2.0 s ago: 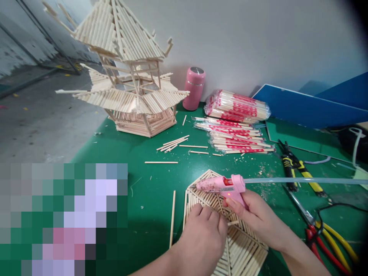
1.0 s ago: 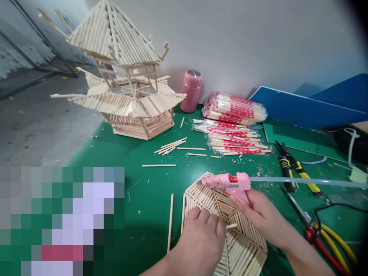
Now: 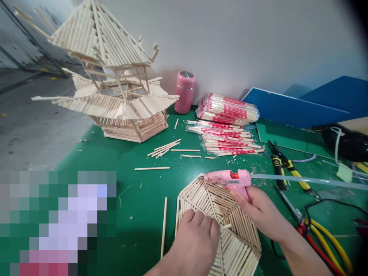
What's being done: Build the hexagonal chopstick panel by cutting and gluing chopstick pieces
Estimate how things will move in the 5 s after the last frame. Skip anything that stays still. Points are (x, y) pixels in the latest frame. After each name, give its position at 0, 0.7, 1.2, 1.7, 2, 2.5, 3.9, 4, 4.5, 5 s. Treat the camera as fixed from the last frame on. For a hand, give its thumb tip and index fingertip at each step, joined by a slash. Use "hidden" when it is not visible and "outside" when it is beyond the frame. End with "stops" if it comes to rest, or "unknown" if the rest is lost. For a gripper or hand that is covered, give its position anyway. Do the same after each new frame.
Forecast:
pink hot glue gun: (233, 180) (236, 177) (238, 176) (234, 176) (263, 179) (275, 167) (256, 169) stops
cut chopstick piece: (222, 227) (222, 226) (222, 226) (221, 226) hidden hidden (201, 233) (200, 232) (195, 200) (194, 180)
left hand: (213, 235)/(214, 233) (211, 233)/(214, 231) (211, 234)/(213, 231) (210, 233)/(213, 231) (208, 230)/(212, 231) (207, 228)/(211, 233) (193, 236)/(191, 246) (195, 235)/(192, 244) (188, 206)/(188, 211) (185, 185)/(184, 194)
right hand: (233, 194)/(227, 194) (236, 191)/(238, 200) (237, 191)/(244, 201) (235, 189)/(234, 198) (263, 192)/(254, 190) (275, 175)/(272, 174) (213, 246)/(203, 242) (213, 240)/(202, 237) (209, 192)/(205, 194) (208, 167)/(204, 167)

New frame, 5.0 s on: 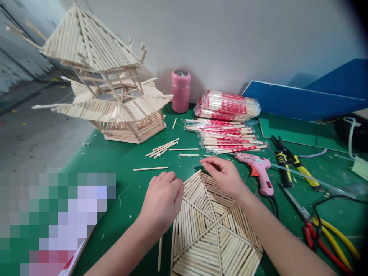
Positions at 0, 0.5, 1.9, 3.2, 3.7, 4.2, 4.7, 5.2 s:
right hand: (205, 166)/(201, 166) (210, 163)/(206, 163) (201, 171)/(200, 167) (201, 171)/(199, 168) (200, 171)/(199, 168) (205, 165)/(201, 167) (202, 170)/(199, 173) (202, 170)/(199, 173)

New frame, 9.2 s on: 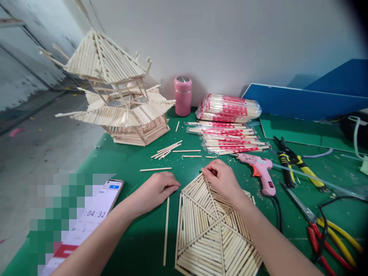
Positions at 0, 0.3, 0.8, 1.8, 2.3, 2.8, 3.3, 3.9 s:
cut chopstick piece: (166, 232) (166, 232) (166, 232) (166, 232) (166, 232) (166, 232) (166, 232) (178, 225)
left hand: (179, 187)/(183, 193) (182, 191)/(184, 197) (181, 189)/(183, 193) (183, 190)/(183, 197) (188, 188)/(190, 192) (167, 187)/(171, 185) (171, 220)/(167, 226) (179, 215)/(174, 228)
right hand: (204, 170)/(204, 174) (204, 170)/(204, 174) (210, 162)/(206, 169) (205, 170)/(204, 173) (201, 173)/(203, 174) (205, 166)/(206, 166) (218, 172)/(218, 169) (233, 201)/(231, 193)

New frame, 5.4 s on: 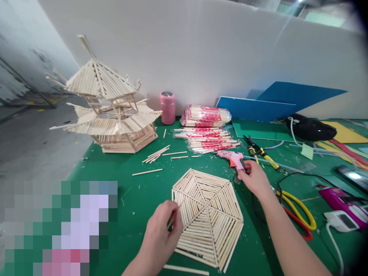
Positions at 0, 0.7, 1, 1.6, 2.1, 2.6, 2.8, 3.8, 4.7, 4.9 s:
pink hot glue gun: (235, 159) (223, 163) (214, 172) (206, 187) (205, 188) (206, 189) (206, 189) (202, 188) stops
cut chopstick piece: (175, 214) (172, 221) (171, 217) (170, 220) (169, 221) (168, 218) (162, 214) (164, 215) stops
left hand: (177, 213)/(179, 216) (183, 224)/(189, 223) (184, 223)/(189, 214) (182, 223)/(187, 215) (182, 224)/(188, 216) (179, 222)/(184, 212) (177, 218)/(179, 203) (175, 219)/(182, 206) stops
right hand: (239, 169)/(242, 164) (230, 176)/(226, 171) (218, 189)/(212, 179) (213, 206)/(206, 186) (211, 206)/(205, 186) (212, 205)/(206, 189) (212, 205)/(205, 189) (208, 204)/(201, 190) (206, 205)/(196, 187) (208, 207)/(199, 190)

